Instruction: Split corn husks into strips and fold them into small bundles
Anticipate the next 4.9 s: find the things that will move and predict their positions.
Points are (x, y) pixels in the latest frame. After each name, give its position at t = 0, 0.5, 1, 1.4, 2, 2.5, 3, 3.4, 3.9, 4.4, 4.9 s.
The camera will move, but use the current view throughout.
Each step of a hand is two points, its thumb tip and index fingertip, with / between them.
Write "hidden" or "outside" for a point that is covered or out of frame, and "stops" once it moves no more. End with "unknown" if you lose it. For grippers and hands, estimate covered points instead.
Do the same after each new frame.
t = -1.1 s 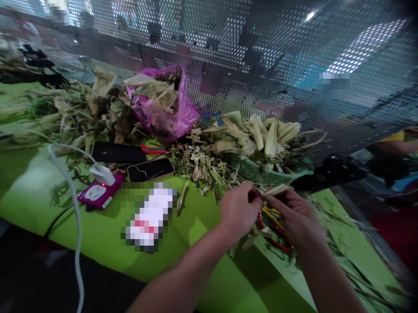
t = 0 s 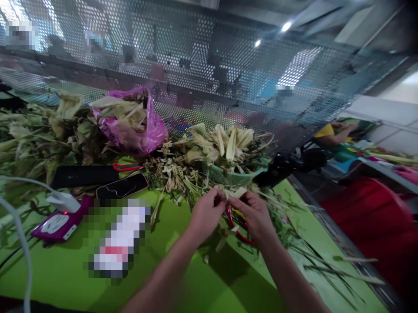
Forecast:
wide pale corn husk: (231, 143) (231, 143) (231, 143) (231, 143) (231, 143) (231, 143) (235, 143) (228, 156) (207, 166) (213, 172) (218, 171)
left hand: (226, 201)/(226, 204) (231, 205)/(229, 208) (230, 204)/(228, 208) (229, 202)/(227, 209) (223, 195)/(221, 206) (216, 189)/(216, 198) (217, 190)/(216, 199) (222, 185)/(223, 185) (226, 192)/(222, 187) (220, 192)/(220, 188) (229, 200)/(219, 191)
right hand: (231, 197)/(230, 195) (237, 197)/(240, 202) (242, 196)/(245, 195) (241, 196)/(246, 205) (257, 187)/(259, 199) (270, 175)/(276, 165) (231, 157)/(235, 148) (249, 179)/(249, 168) (225, 203)/(230, 196) (231, 199)/(229, 200) (229, 204)/(228, 201)

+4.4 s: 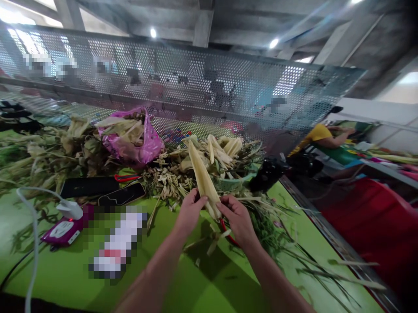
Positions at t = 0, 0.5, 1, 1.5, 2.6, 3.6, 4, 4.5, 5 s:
left hand: (208, 197)/(209, 193) (217, 203)/(208, 196) (209, 194)/(206, 196) (207, 194)/(207, 197) (208, 193)/(209, 196) (212, 197)/(206, 195) stops

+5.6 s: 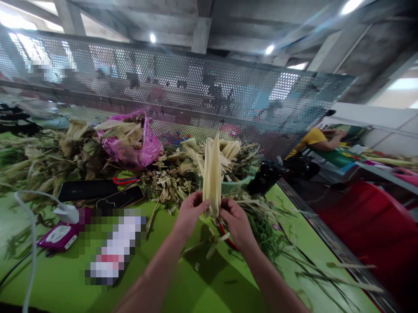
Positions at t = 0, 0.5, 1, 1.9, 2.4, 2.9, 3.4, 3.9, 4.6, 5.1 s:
wide pale corn husk: (212, 176) (203, 181) (222, 152) (229, 156) stops
narrow pale corn husk: hidden hidden hidden (215, 148) (191, 179) (220, 184) (218, 189) (215, 186) (237, 192) (235, 188)
left hand: (212, 201)/(209, 196) (211, 203)/(206, 189) (203, 194)/(202, 186) (201, 192)/(202, 190) (213, 200)/(211, 197) (214, 212)/(213, 216) (208, 207)/(207, 214) (208, 202)/(207, 209) (210, 202)/(209, 211) (217, 212)/(217, 212)
right hand: (217, 207)/(216, 203) (215, 209)/(213, 198) (235, 177)/(237, 167) (224, 159)/(225, 164) (213, 206)/(214, 212) (218, 205)/(220, 192) (266, 189)/(265, 191) (256, 195)/(257, 186) (223, 202)/(222, 203) (225, 201)/(223, 201)

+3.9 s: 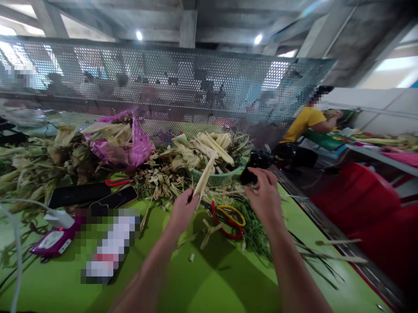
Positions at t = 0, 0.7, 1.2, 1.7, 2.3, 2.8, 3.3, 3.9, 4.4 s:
narrow pale corn husk: (204, 178) (225, 183) (224, 179) (195, 173) (189, 176) (191, 175) (193, 176) (195, 174) (199, 178)
left hand: (199, 195)/(198, 202) (201, 194)/(201, 203) (208, 204)/(208, 203) (199, 195)/(198, 197) (200, 193)/(198, 196) (199, 197)/(199, 195) (200, 196)/(200, 197) (202, 199)/(200, 197) (201, 204)/(202, 200)
right hand: (245, 184)/(246, 175) (213, 193)/(212, 195) (215, 192)/(214, 193) (202, 206)/(206, 208) (204, 200)/(205, 205) (203, 203)/(205, 206) (205, 203)/(205, 206) (208, 199)/(209, 204) (207, 201)/(206, 202)

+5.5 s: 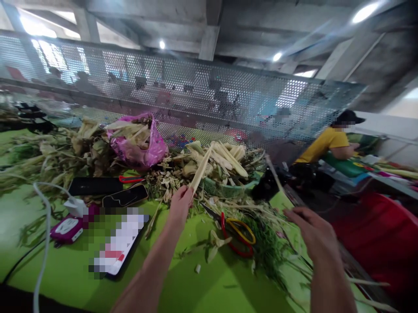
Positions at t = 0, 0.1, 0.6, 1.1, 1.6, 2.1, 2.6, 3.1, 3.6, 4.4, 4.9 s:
narrow pale corn husk: (201, 170) (208, 172) (242, 182) (234, 184) (218, 184) (210, 180) (210, 177) (209, 178) (207, 180) (212, 183) (213, 184)
thin corn husk strip: (276, 180) (254, 206) stops
left hand: (194, 187)/(194, 195) (199, 189)/(199, 198) (218, 209)/(217, 218) (226, 217)/(223, 212) (219, 208)/(212, 210) (213, 204)/(207, 206) (214, 206)/(211, 207) (213, 209)/(213, 208) (212, 211)/(212, 211) (212, 214)/(212, 213) (214, 216)/(214, 216)
right hand: (281, 208)/(289, 206) (275, 206)/(284, 197) (231, 197)/(230, 200) (227, 204)/(230, 215) (233, 204)/(229, 204) (218, 215)/(216, 211) (215, 215)/(216, 218) (218, 215)/(215, 217) (217, 217)/(214, 220) (219, 220)/(218, 223) (218, 215)/(217, 216)

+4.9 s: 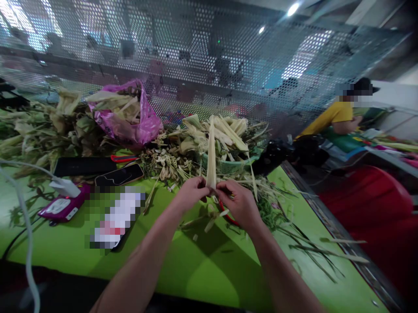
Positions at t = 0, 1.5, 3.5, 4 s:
narrow pale corn husk: (212, 159) (217, 168) (190, 149) (202, 162)
left hand: (212, 191)/(212, 191) (213, 190)/(214, 192) (191, 166)/(193, 173) (208, 178)/(208, 181)

